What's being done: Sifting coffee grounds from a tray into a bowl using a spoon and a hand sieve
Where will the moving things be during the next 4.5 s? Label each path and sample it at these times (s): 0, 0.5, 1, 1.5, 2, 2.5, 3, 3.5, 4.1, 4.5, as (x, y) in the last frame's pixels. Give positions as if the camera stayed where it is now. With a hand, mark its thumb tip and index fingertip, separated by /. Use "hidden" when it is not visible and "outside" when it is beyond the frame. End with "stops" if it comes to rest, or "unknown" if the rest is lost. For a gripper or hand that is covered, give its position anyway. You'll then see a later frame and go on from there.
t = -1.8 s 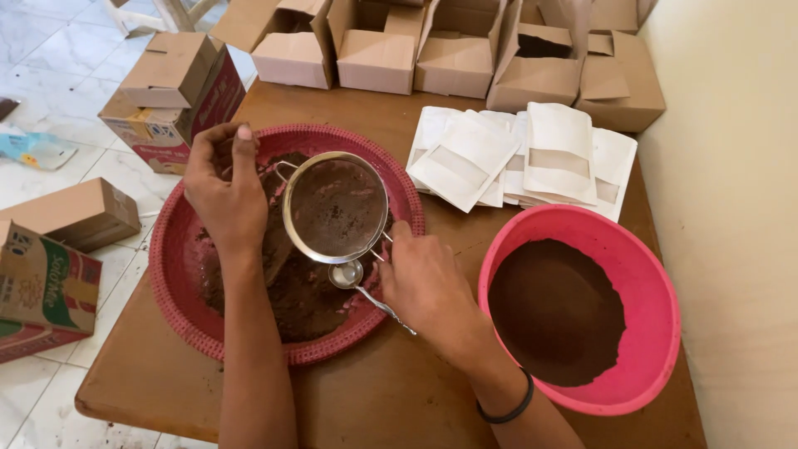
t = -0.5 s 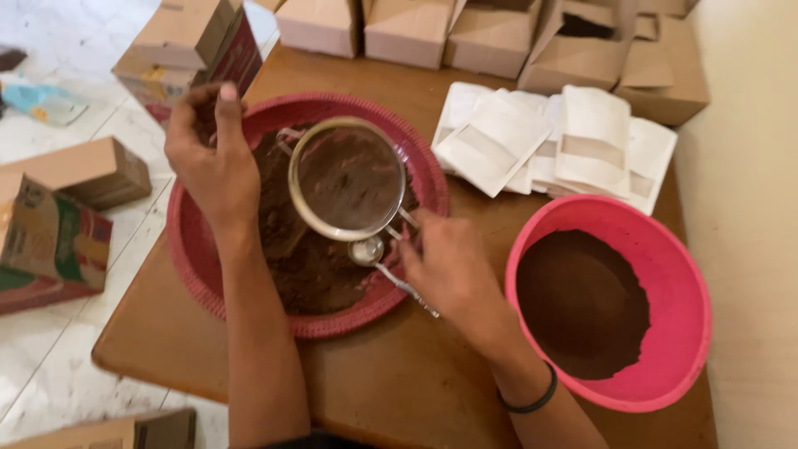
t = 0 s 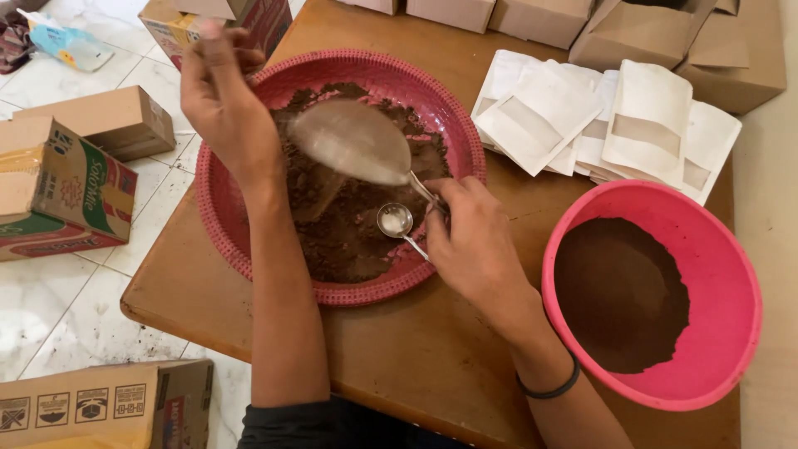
metal hand sieve: (353, 143) (354, 147) (379, 121) (357, 136) (371, 128) (360, 134) (378, 124) (362, 140) (369, 132) (360, 140)
left hand: (208, 37)/(243, 40) (224, 38)/(269, 43) (230, 40)/(266, 46) (230, 30)/(271, 39) (238, 33)/(272, 45) (242, 28)/(280, 42) (249, 28)/(279, 44) (248, 40)/(271, 44) (245, 44)/(272, 46) (245, 43)/(272, 52)
right hand: (433, 207)/(423, 187) (394, 222)/(403, 215) (396, 211)/(407, 188) (390, 223)/(395, 192) (390, 214)/(397, 183) (391, 220)/(395, 189) (401, 218)/(404, 182) (397, 227)/(392, 193) stops

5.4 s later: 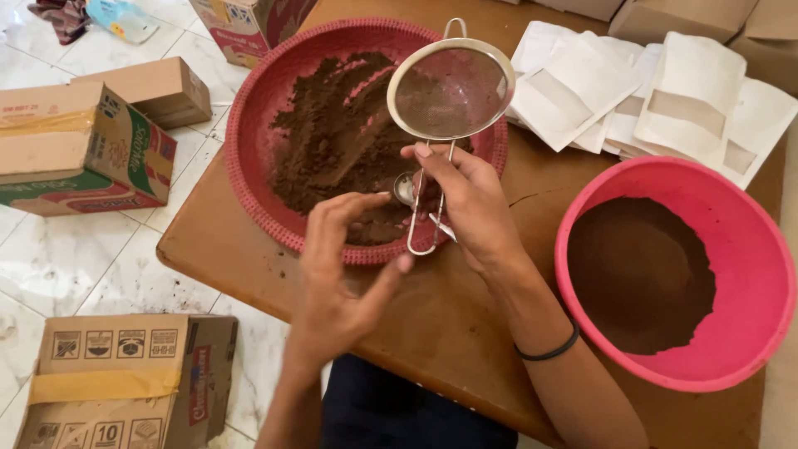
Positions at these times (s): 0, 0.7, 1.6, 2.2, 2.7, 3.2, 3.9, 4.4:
metal hand sieve: (450, 91) (459, 98) (456, 124) (294, 65) (299, 79) (321, 77) (298, 65) (305, 78)
metal spoon: (433, 218) (433, 218) (420, 218) (414, 219) (417, 218) (437, 223) (425, 215) (420, 169)
round red woven-rim tray: (367, 141) (367, 141) (367, 141) (367, 141) (367, 141) (381, 149) stops
left hand: (406, 255)/(381, 198) (409, 212)/(392, 179) (340, 161)/(305, 168) (194, 134)/(180, 154) (210, 138)/(190, 158) (225, 125)/(193, 138) (210, 102)/(185, 116) (208, 102)/(182, 113)
right hand: (420, 147)/(405, 152) (423, 156)/(398, 146) (399, 168)/(383, 154) (433, 196)/(441, 196) (443, 204)/(464, 210) (479, 229)/(480, 224) (457, 220)/(470, 211) (454, 182)/(473, 192)

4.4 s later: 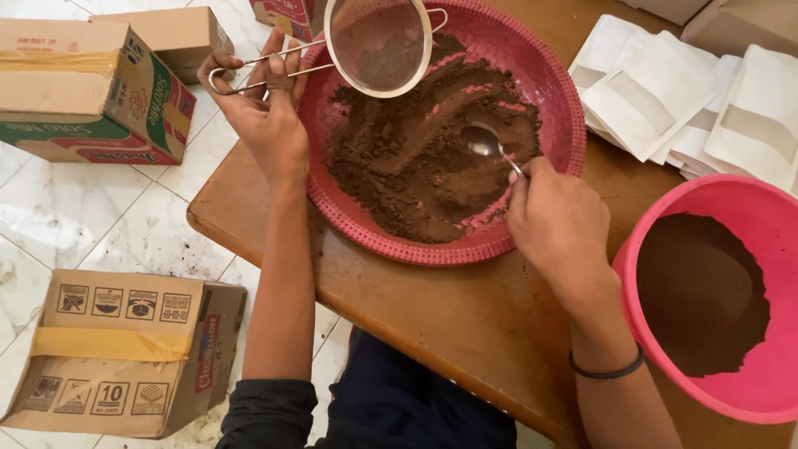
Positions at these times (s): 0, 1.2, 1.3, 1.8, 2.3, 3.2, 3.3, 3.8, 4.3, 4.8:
metal hand sieve: (378, 44) (469, 52) (461, 59) (460, 94) (518, 96) (504, 107) (522, 109) (501, 106) (443, 108) (258, 180)
metal spoon: (506, 158) (558, 102) (538, 131) (494, 144) (488, 154) (498, 175) (494, 161) stops
left hand: (272, 58)/(241, 66) (377, 173)/(387, 195) (426, 176)/(418, 210) (482, 231)/(461, 239) (346, 60)/(360, 54) (435, 10)/(423, 15) (432, 13)/(422, 16) (424, 9)/(422, 16) (426, 175)/(428, 177) (232, 241)/(237, 233)
right hand: (517, 176)/(533, 188) (573, 144)/(550, 163) (556, 165)/(540, 184) (510, 157)/(473, 172) (509, 163)/(501, 178) (506, 165)/(503, 189) (517, 163)/(510, 184) (511, 168)/(508, 193) (447, 189)/(456, 212) (318, 262)/(331, 242)

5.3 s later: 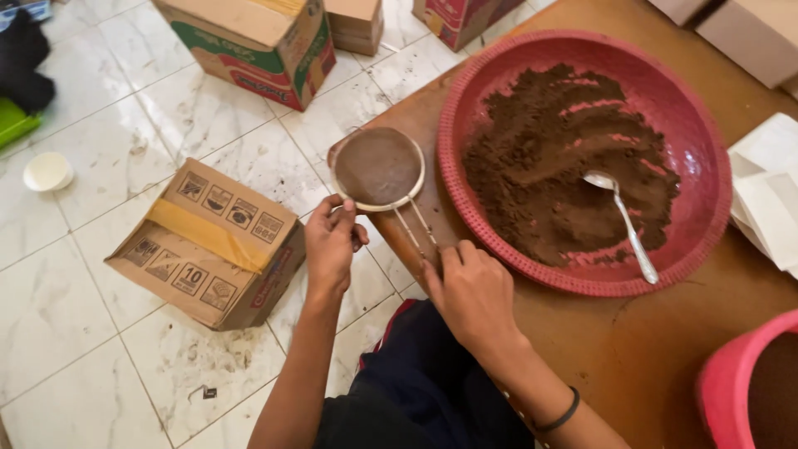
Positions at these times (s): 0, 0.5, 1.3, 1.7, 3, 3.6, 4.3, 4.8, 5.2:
metal spoon: (623, 216) (623, 216) (618, 206) (613, 207) (655, 159) (547, 160) (590, 229) (581, 212) (571, 145)
round red woven-rim tray: (585, 162) (585, 162) (578, 161) (571, 158) (595, 142) stops
left hand: (347, 203)/(351, 199) (344, 182)/(347, 191) (488, 149)/(445, 108) (491, 143)/(440, 106) (493, 168)/(470, 130) (482, 139)/(475, 132) (480, 142)/(473, 134) (479, 145)/(467, 138) (489, 148)/(472, 140)
right hand: (422, 265)/(443, 257) (440, 265)/(463, 255) (621, 247)/(644, 255) (622, 249)/(640, 256) (686, 195)/(655, 223) (584, 203)/(567, 209) (633, 283)/(628, 291) (609, 260)/(607, 268) (613, 200)/(595, 198)

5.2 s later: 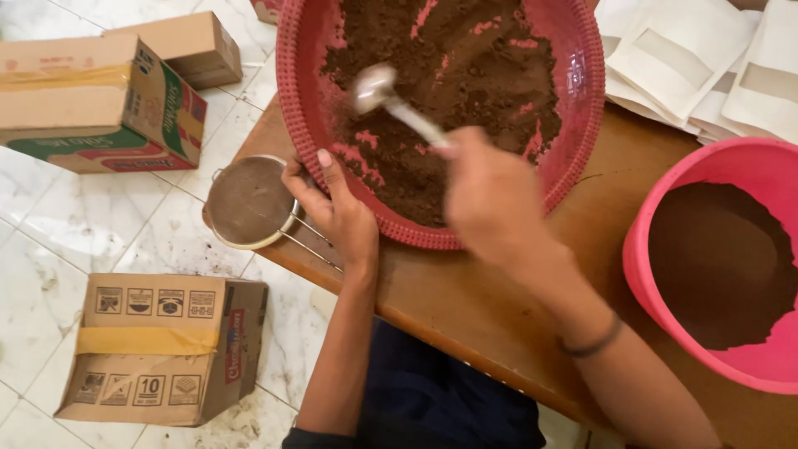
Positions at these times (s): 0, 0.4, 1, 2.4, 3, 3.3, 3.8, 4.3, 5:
metal hand sieve: (252, 202) (252, 202) (252, 202) (252, 202) (252, 202) (252, 202) (252, 202) (252, 202) (228, 207)
metal spoon: (405, 114) (459, 131) (432, 92) (430, 71) (469, 96) (469, 121) (476, 154) (493, 135) (500, 140)
round red woven-rim tray: (440, 92) (434, 91) (440, 96) (441, 95) (441, 94) (440, 96) (446, 108) (453, 112) (459, 114)
left hand: (328, 153)/(312, 151) (329, 152)/(311, 148) (326, 154)/(312, 154) (330, 152)/(316, 156) (328, 154)/(315, 156) (327, 154)/(314, 155) (336, 149)/(310, 146) (355, 179)/(329, 149) (318, 225)/(304, 219)
right hand: (460, 154)/(450, 157) (497, 168)/(498, 168) (465, 127)/(464, 130) (474, 116)/(440, 88) (499, 124)/(485, 112) (510, 153)/(499, 134) (516, 193)/(504, 166) (529, 169)/(521, 144) (536, 163)/(531, 134)

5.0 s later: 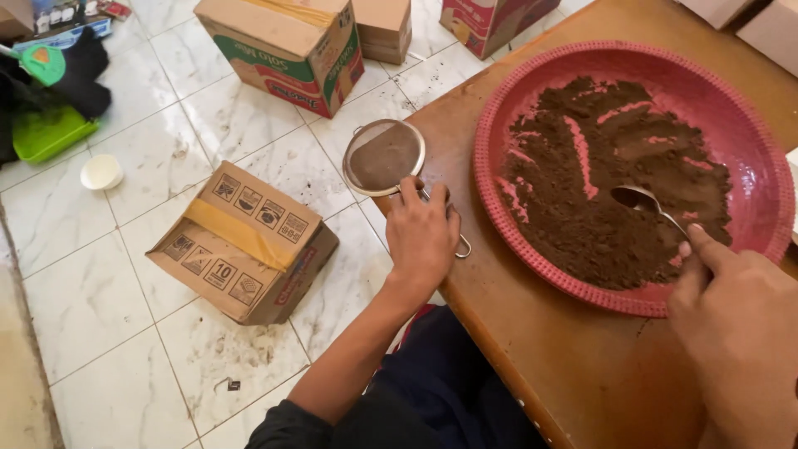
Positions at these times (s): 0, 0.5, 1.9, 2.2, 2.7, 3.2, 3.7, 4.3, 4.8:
metal hand sieve: (384, 157) (381, 155) (709, 123) (754, 106) (658, 111) (622, 166) (628, 156) (604, 137) (602, 136)
metal spoon: (661, 213) (661, 219) (739, 248) outside (746, 205) (736, 197) (724, 199) (675, 225) (680, 234)
left hand: (448, 208)/(440, 197) (428, 214)/(413, 192) (640, 198)/(614, 236) (614, 149)/(629, 187) (555, 98)/(570, 114) (500, 93)/(512, 115) (503, 80)/(530, 96) (475, 82)/(503, 106) (481, 81)/(507, 107)
right hand: (692, 250)/(697, 222) (691, 260)/(696, 235) (757, 272)/(769, 279) outside (773, 231)/(762, 230) (763, 227)/(769, 218) (743, 223)/(746, 210) (723, 231)/(714, 225) (736, 236)/(724, 232)

